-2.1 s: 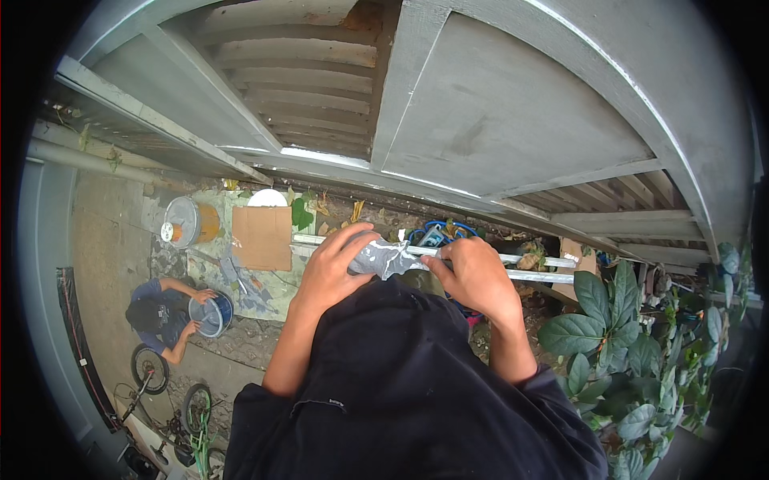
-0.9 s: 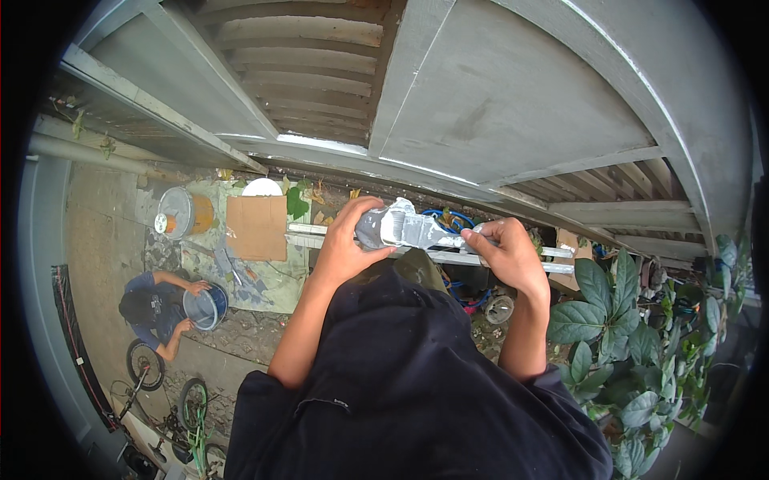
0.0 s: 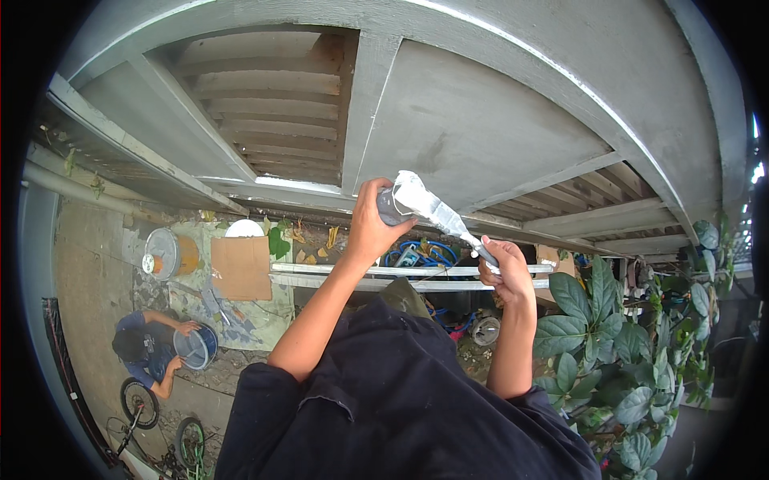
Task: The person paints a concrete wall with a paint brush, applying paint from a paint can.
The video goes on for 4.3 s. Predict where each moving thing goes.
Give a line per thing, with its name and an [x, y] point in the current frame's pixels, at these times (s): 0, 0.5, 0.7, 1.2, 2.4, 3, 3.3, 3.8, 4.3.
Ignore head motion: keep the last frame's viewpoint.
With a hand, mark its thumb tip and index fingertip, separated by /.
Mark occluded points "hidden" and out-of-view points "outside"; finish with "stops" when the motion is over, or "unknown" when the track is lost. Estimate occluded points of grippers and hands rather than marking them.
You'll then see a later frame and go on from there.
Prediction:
small grey paint cup: [398, 200] [394, 219] [390, 229] [385, 214] [368, 239] [371, 221] [365, 215] [385, 194] [388, 182]
paint brush: [452, 223] [451, 238] [442, 231] [422, 216] [411, 249] [423, 230] [416, 225] [459, 215] [557, 176]
left hand: [414, 219]/[390, 185] [401, 240]/[391, 201] [397, 252]/[393, 210] [398, 239]/[377, 202] [374, 260]/[382, 218] [369, 236]/[365, 199] [364, 233]/[358, 197] [399, 215]/[380, 180] [407, 206]/[388, 177]
right hand: [488, 236]/[487, 258] [475, 255]/[485, 255] [469, 253]/[477, 246] [439, 245]/[446, 233] [438, 259]/[446, 262] [448, 240]/[448, 254] [444, 233]/[447, 253] [493, 232]/[497, 252] [554, 212]/[551, 207]

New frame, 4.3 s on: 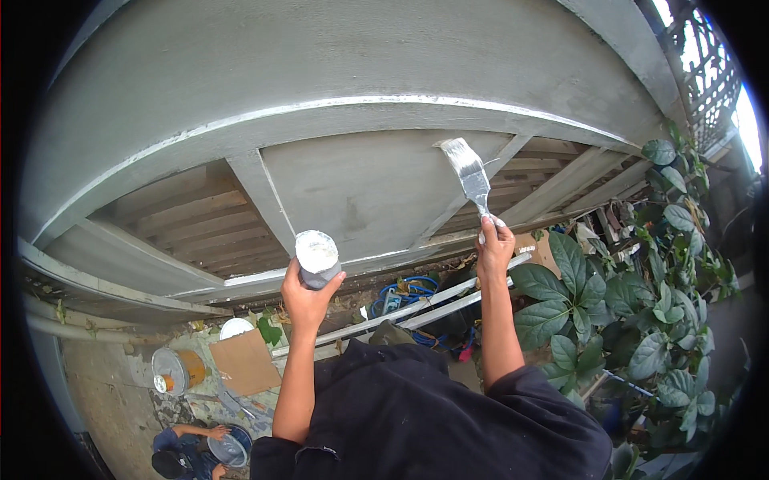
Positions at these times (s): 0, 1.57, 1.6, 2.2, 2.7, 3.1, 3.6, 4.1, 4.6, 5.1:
small grey paint cup: [317, 259] [247, 328] [247, 328] [237, 330] [232, 337] [223, 347] [221, 351] [224, 355] [234, 349] [224, 365]
paint brush: [475, 182] [353, 242] [350, 240] [384, 247] [397, 251] [361, 246] [345, 239] [356, 229] [359, 227] [400, 248]
left hand: [341, 274]/[317, 254] [274, 337]/[244, 321] [273, 337]/[243, 322] [265, 338]/[234, 323] [260, 344]/[227, 330] [252, 354]/[220, 342] [251, 356]/[217, 345] [252, 358]/[219, 349] [262, 357]/[229, 344] [253, 368]/[220, 360]
right hand: [485, 218]/[482, 213] [361, 265]/[359, 275] [357, 267]/[356, 278] [387, 272]/[388, 278] [388, 267]/[388, 273] [354, 269]/[355, 274] [344, 268]/[343, 277] [368, 265]/[364, 275] [376, 259]/[381, 255] [393, 275]/[395, 282]

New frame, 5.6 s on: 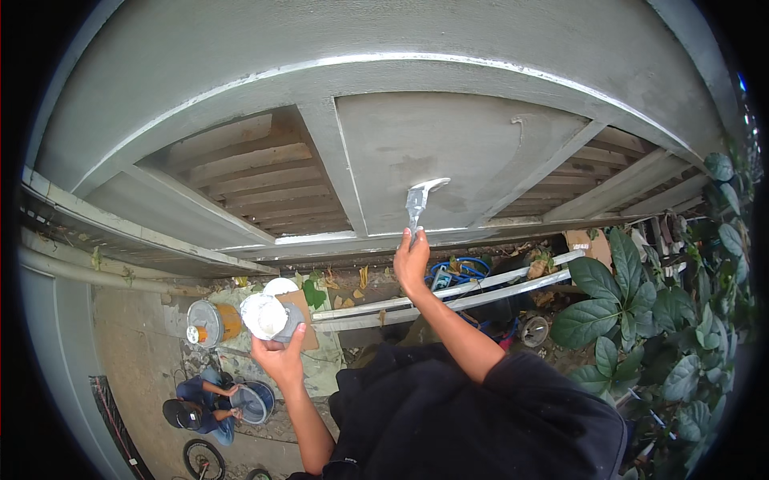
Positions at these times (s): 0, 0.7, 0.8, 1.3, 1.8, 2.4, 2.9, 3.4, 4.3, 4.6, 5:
small grey paint cup: [270, 318] [267, 327] [268, 326] [266, 324] [264, 321] [266, 300] [278, 285] [274, 286] [277, 273] [275, 274] [253, 286]
paint brush: [416, 205] [446, 152] [445, 174] [430, 175] [551, 186] [434, 187] [503, 163] [506, 170] [444, 174] [560, 166] [492, 150]
left hand: [302, 326]/[269, 312] [297, 335]/[263, 320] [298, 334]/[264, 318] [296, 331]/[262, 317] [294, 329]/[261, 313] [297, 312]/[262, 293] [309, 299]/[275, 276] [304, 299]/[270, 277] [307, 287]/[274, 263] [305, 288]/[272, 264] [284, 295]/[252, 275]
right hand: [407, 230]/[409, 236] [475, 176]/[482, 185] [444, 216]/[445, 221] [445, 223]/[452, 200] [529, 223]/[543, 206] [458, 236]/[456, 214] [505, 217]/[511, 191] [517, 216]/[520, 198] [460, 221]/[460, 201] [559, 207]/[565, 194] [479, 198]/[487, 176]

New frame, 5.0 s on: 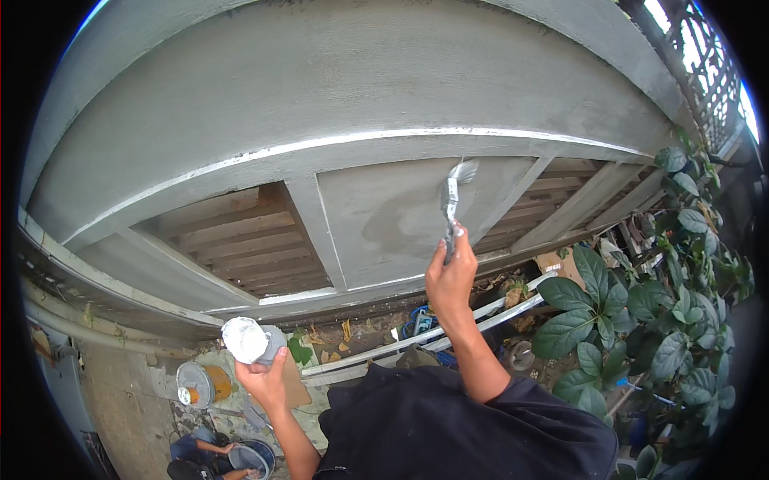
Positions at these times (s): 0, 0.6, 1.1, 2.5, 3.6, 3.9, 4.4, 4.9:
small grey paint cup: [252, 342] [257, 298] [255, 315] [240, 338] [231, 364] [244, 344] [231, 359] [231, 372]
paint brush: [452, 202] [480, 204] [506, 198] [356, 222] [382, 237] [431, 212] [482, 224] [416, 234]
left hand: [283, 349]/[250, 332] [284, 311]/[252, 281] [283, 327]/[247, 297] [273, 346]/[233, 325] [265, 367]/[222, 347] [279, 351]/[233, 325] [266, 364]/[216, 341] [264, 376]/[217, 353]
right hand: [445, 244]/[450, 225] [490, 236]/[492, 222] [500, 234]/[507, 220] [379, 271]/[379, 246] [396, 278]/[395, 255] [449, 248]/[451, 233] [480, 255]/[484, 243] [432, 263]/[433, 255]

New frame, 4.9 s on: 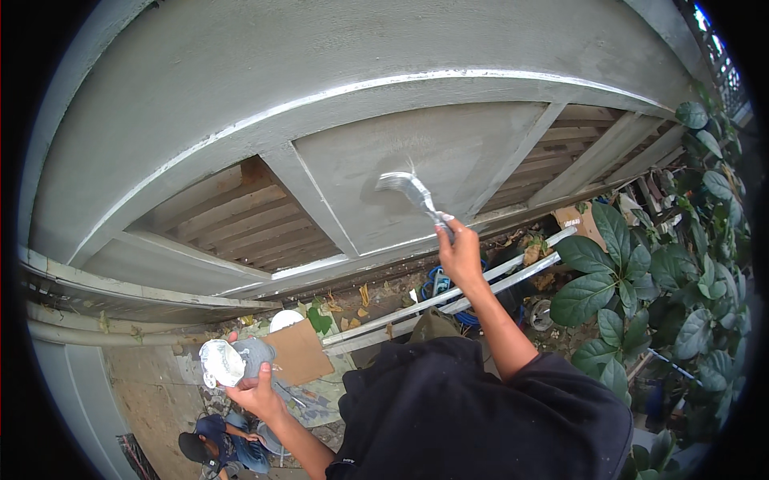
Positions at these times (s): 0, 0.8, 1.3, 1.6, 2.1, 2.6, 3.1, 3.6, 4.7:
small grey paint cup: [234, 361] [239, 348] [240, 352] [237, 378] [244, 373] [240, 389] [250, 400] [246, 410] [243, 404]
paint brush: [419, 196] [384, 231] [408, 217] [424, 247] [393, 204] [433, 225] [403, 236] [398, 238] [389, 224]
left hand: [266, 362]/[219, 343] [270, 352]/[222, 328] [274, 356]/[224, 333] [268, 378]/[222, 364] [274, 369]/[230, 357] [272, 384]/[224, 374] [279, 392]/[233, 386] [272, 402]/[229, 397] [270, 400]/[230, 392]
right hand: [439, 227]/[439, 218] [396, 261]/[396, 248] [412, 248]/[412, 253] [421, 262]/[419, 266] [413, 229]/[403, 246] [446, 244]/[447, 256] [403, 255]/[407, 265] [410, 245]/[411, 255] [395, 244]/[395, 258]

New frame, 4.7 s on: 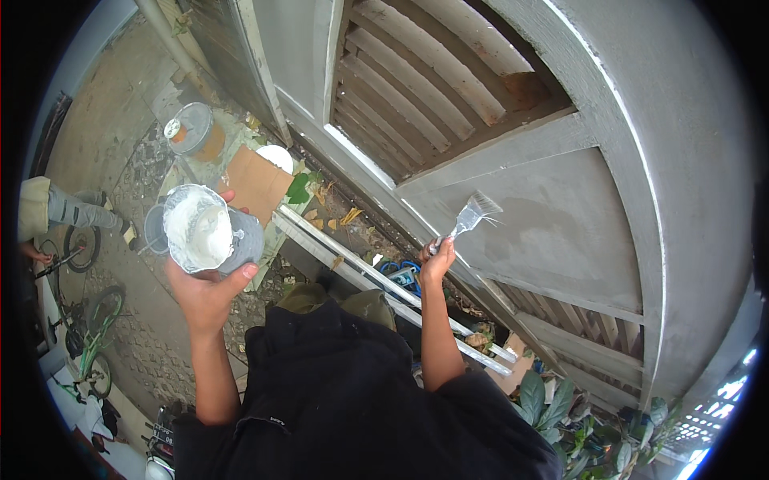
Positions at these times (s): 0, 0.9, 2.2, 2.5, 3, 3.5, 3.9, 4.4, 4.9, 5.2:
small grey paint cup: [211, 232] [206, 242] [181, 257] [180, 241] [179, 251] [196, 257] [235, 250] [431, 213] [539, 254] [541, 245]
paint brush: [467, 220] [514, 230] [456, 212] [556, 214] [415, 213] [433, 205] [416, 227] [576, 279] [610, 310] [620, 359]
left hand: [255, 265]/[208, 198] [246, 270]/[199, 207] [230, 282]/[180, 220] [223, 271]/[172, 204] [223, 277]/[170, 217] [240, 288]/[185, 220] [288, 297]/[219, 199] [466, 250]/[477, 164] [524, 297]/[558, 231] [517, 287]/[551, 211]
right hand: [452, 236]/[439, 243] [520, 251]/[508, 260] [459, 226]/[447, 232] [535, 246]/[507, 253] [409, 227]/[400, 237] [436, 223]/[427, 237] [416, 237]/[412, 247] [564, 309]/[543, 316] [589, 331]/[574, 329] [599, 381]/[585, 376]

